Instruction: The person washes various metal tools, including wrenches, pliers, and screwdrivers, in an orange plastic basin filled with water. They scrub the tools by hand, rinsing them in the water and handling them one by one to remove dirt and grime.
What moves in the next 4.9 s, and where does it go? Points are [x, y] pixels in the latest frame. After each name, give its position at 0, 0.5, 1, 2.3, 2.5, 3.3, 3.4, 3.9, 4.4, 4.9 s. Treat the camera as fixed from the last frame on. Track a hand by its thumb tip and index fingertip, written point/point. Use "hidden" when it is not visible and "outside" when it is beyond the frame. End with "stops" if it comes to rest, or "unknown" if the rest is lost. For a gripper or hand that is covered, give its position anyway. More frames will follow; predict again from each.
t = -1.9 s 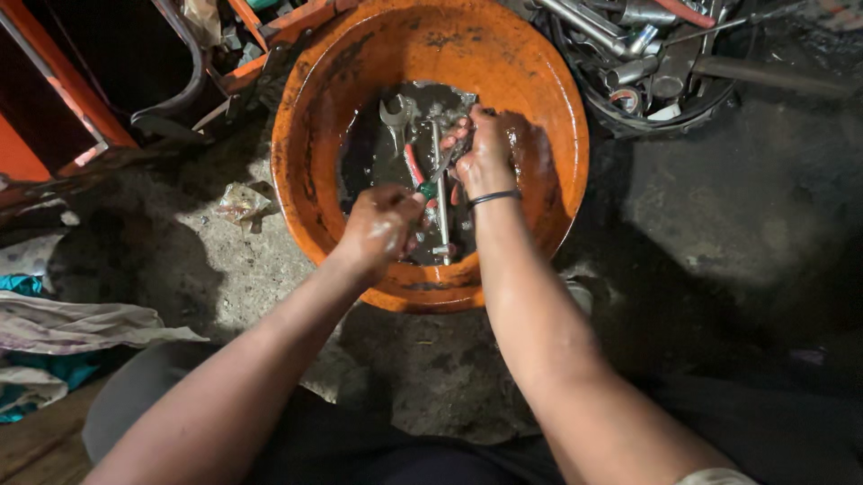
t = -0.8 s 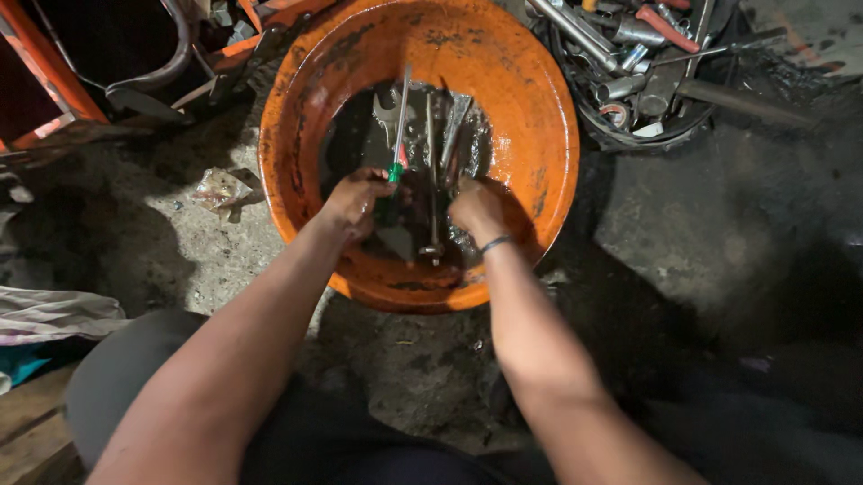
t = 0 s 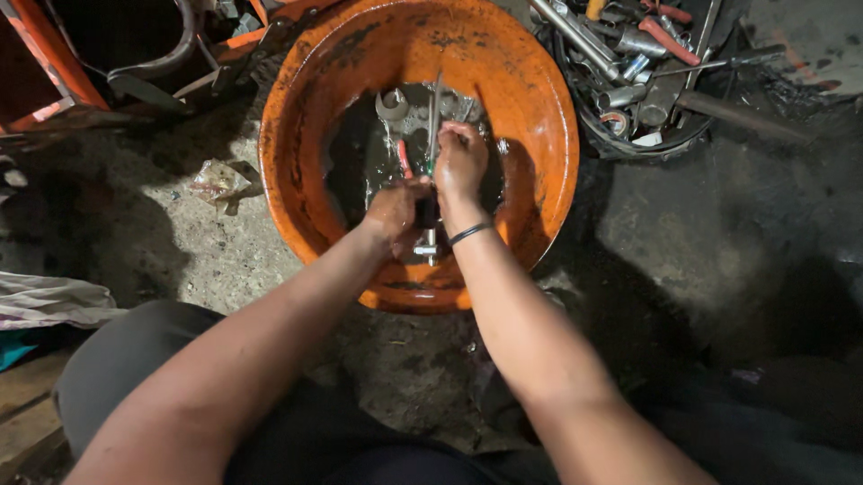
green-handled screwdriver: [431, 151] [402, 134] [436, 143] [460, 100] [498, 29] hidden hidden hidden hidden hidden
long steel socket wrench handle: [431, 232] [431, 232] [431, 232] [431, 232] [431, 232] [431, 232] [431, 232] [431, 232] [436, 152] [430, 181]
dirty grey scrubbing rag: [452, 137] [401, 190] [437, 155] [402, 155] [414, 173] [414, 173] [414, 173] [414, 173] [408, 180] [461, 220]
left hand: [422, 182]/[431, 194] [397, 144]/[409, 158] [418, 178]/[424, 185] [408, 183]/[402, 133] [410, 206]/[377, 130] [411, 191]/[387, 145] [407, 177]/[375, 130] [404, 191]/[379, 147] [434, 242]/[418, 231] [432, 227]/[436, 231]
right hand: [444, 129]/[442, 125] [399, 176]/[407, 167] [456, 135]/[449, 140] [471, 130]/[465, 130] [513, 55]/[503, 65] outside outside [459, 217]/[461, 179] [428, 195]/[433, 145] [486, 182]/[490, 159]

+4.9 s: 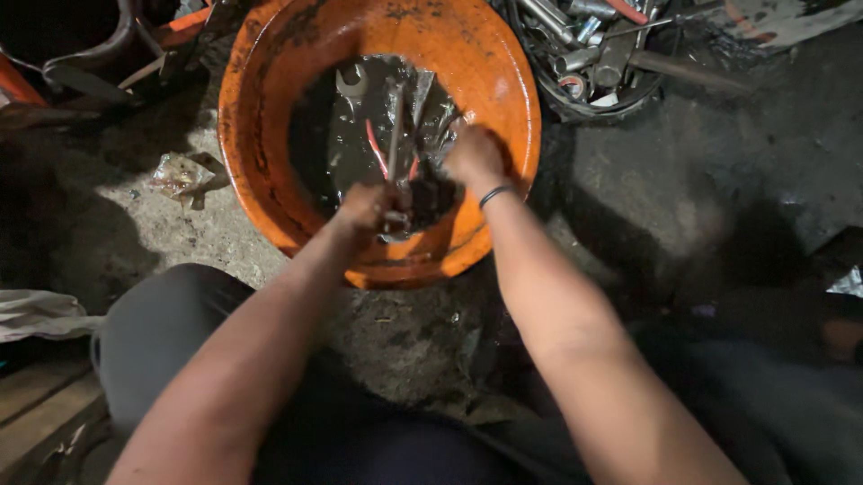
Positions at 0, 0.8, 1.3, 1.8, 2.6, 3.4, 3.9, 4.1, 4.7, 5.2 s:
long steel socket wrench handle: [395, 151] [393, 143] [399, 181] [401, 135] [415, 151] [425, 103] [379, 123] [366, 139] [361, 130] [365, 137]
dirty grey scrubbing rag: [431, 191] [403, 192] [393, 134] [403, 158] [463, 99] [417, 134] [446, 164] [427, 205] [392, 183] [396, 167]
left hand: [403, 199]/[407, 203] [367, 147]/[399, 163] [386, 171]/[418, 187] [399, 193]/[395, 197] [386, 196]/[382, 195] [392, 167]/[391, 181] [382, 175]/[391, 160] [378, 170]/[377, 159] [371, 163]/[382, 162] [373, 154]/[380, 155]
right hand: [451, 148]/[453, 125] [404, 195]/[396, 178] [372, 122]/[390, 117] [392, 137]/[395, 137] [480, 62]/[461, 71] [442, 95]/[407, 109] [434, 172]/[442, 148] [422, 195]/[420, 176] [386, 194]/[375, 181] [385, 162]/[383, 151]

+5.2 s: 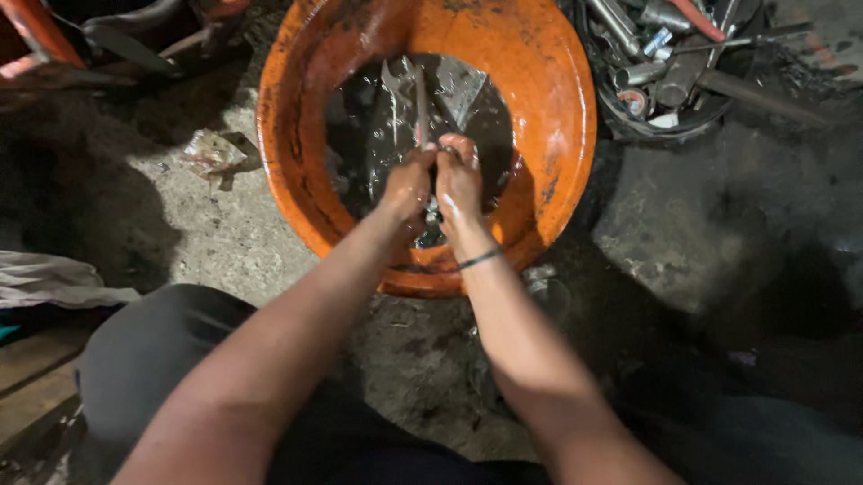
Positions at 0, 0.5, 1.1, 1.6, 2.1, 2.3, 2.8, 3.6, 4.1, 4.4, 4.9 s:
long steel socket wrench handle: [422, 124] [427, 159] [451, 116] [418, 118] [453, 121] [451, 113] [426, 127] [433, 140] [463, 138] [465, 138] [454, 136]
dirty grey scrubbing rag: [446, 159] [450, 156] [468, 135] [447, 149] [449, 168] [464, 165] [504, 163] [469, 110] [498, 102] [495, 99] [490, 153]
left hand: [430, 142]/[435, 144] [403, 49]/[434, 77] [437, 85]/[454, 88] [399, 78]/[436, 86] [441, 120]/[459, 120] [443, 124]/[452, 120] [435, 133]/[432, 121] [452, 168]/[440, 162] [469, 152]/[463, 148] [471, 150]/[462, 135] [454, 147]/[448, 138]
right hand: [441, 152]/[441, 141] [414, 170]/[423, 141] [441, 115]/[450, 108] [425, 134]/[428, 116] [453, 139]/[446, 137] [466, 172]/[462, 145] [497, 178]/[504, 157] [449, 95]/[454, 80] [577, 50]/[517, 89] [547, 37]/[511, 82] [496, 150]/[507, 143]

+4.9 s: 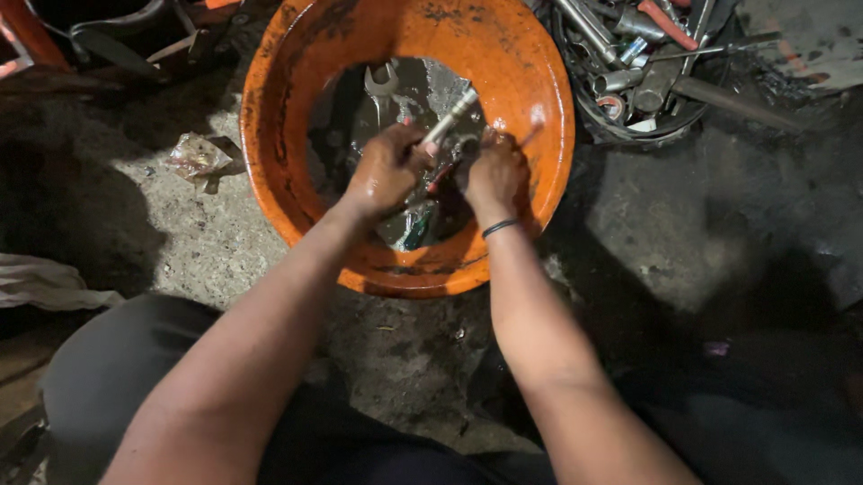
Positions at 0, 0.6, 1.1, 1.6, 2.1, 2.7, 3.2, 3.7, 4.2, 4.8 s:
long steel socket wrench handle: [434, 137] [408, 128] [412, 108] [420, 136] [420, 137] [421, 139] [402, 139] [400, 128] [393, 91] [414, 109]
dirty grey scrubbing rag: [472, 155] [452, 179] [436, 90] [432, 103] [430, 114] [471, 94] [451, 193] [457, 184] [416, 119] [458, 69]
left hand: [434, 148]/[428, 140] [413, 128]/[408, 137] [434, 155]/[424, 126] [444, 173]/[439, 155] [428, 145]/[435, 140] [439, 174]/[438, 167] [402, 150]/[414, 135] [408, 155]/[413, 129] [395, 101]/[407, 103] [404, 79]/[426, 130]
right hand: [479, 152]/[489, 145] [452, 184]/[456, 165] [410, 95]/[439, 58] [449, 46]/[441, 75] [414, 109]/[431, 85] [503, 31]/[463, 63] [461, 197]/[466, 186] [449, 200]/[459, 195] [393, 124]/[397, 118] [419, 57]/[419, 52]

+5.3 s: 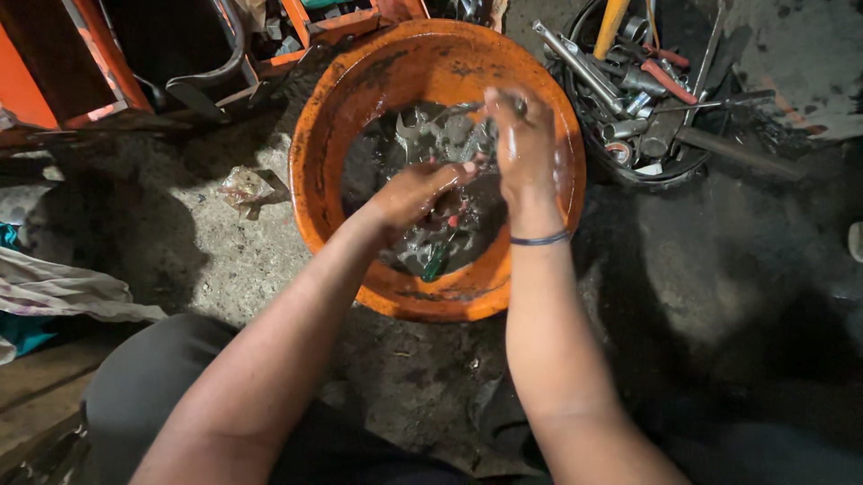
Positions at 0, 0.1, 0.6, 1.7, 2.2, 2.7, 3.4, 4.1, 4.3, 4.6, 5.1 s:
long steel socket wrench handle: [458, 178] [449, 189] [411, 184] outside hidden hidden hidden hidden hidden hidden hidden
steel open-ended spanner: [409, 151] [409, 151] [409, 151] [409, 151] [409, 151] [404, 144] [409, 173] [412, 169] [398, 206] [398, 190] [381, 192]
dirty grey scrubbing rag: [504, 115] [506, 160] hidden [460, 206] [460, 206] [470, 229] [479, 200] [480, 182] [436, 186] [368, 227] [395, 175]
left hand: [466, 166]/[458, 198] [466, 160]/[456, 185] [434, 120]/[418, 134] [390, 192]/[386, 158] [390, 191]/[386, 156] [404, 162]/[394, 155] [408, 143]/[415, 142] [405, 179]/[410, 165] [395, 203]/[396, 201] [342, 168]/[396, 192] [324, 167]/[380, 196]
right hand: [491, 96]/[489, 105] [489, 135]/[496, 143] [406, 230]/[401, 219] outside [467, 119]/[475, 122] [472, 233]/[466, 213] [475, 194]/[484, 197] [481, 178]/[479, 164] [433, 160]/[441, 159] [362, 231]/[363, 211] [389, 171]/[395, 164]

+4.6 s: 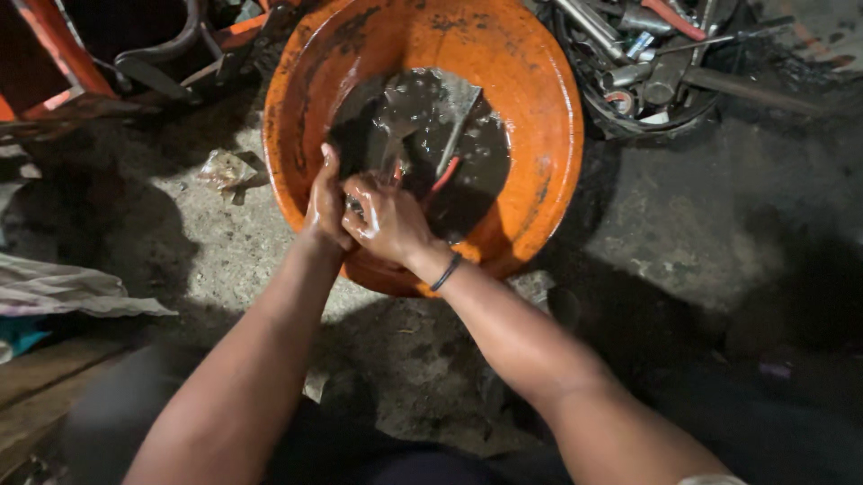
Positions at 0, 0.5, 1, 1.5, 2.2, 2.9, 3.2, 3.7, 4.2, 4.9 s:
steel open-ended spanner: [387, 162] [368, 165] [374, 160] [396, 172] [414, 163] [412, 172] [413, 166] [425, 152] [414, 160] [428, 162]
dirty grey scrubbing rag: [359, 205] [387, 143] [408, 117] [435, 136] [505, 134] [475, 195] [472, 192] [378, 169] [484, 125] [469, 142]
left hand: [323, 142]/[386, 163] [304, 142]/[370, 169] [334, 147]/[371, 169] [372, 181]/[391, 187] [381, 226]/[393, 208] [383, 193]/[389, 189] [356, 149]/[387, 168] [351, 152]/[386, 155] [382, 180]/[390, 162] [402, 200]/[411, 176]
right hand: [352, 210]/[350, 189] [378, 140]/[385, 131] [391, 119]/[404, 107] [421, 141]/[425, 133] [492, 145]/[501, 128] [472, 187]/[469, 165] [463, 193]/[476, 164] [385, 174]/[380, 147] [489, 121]/[487, 109] [467, 130]/[462, 111]

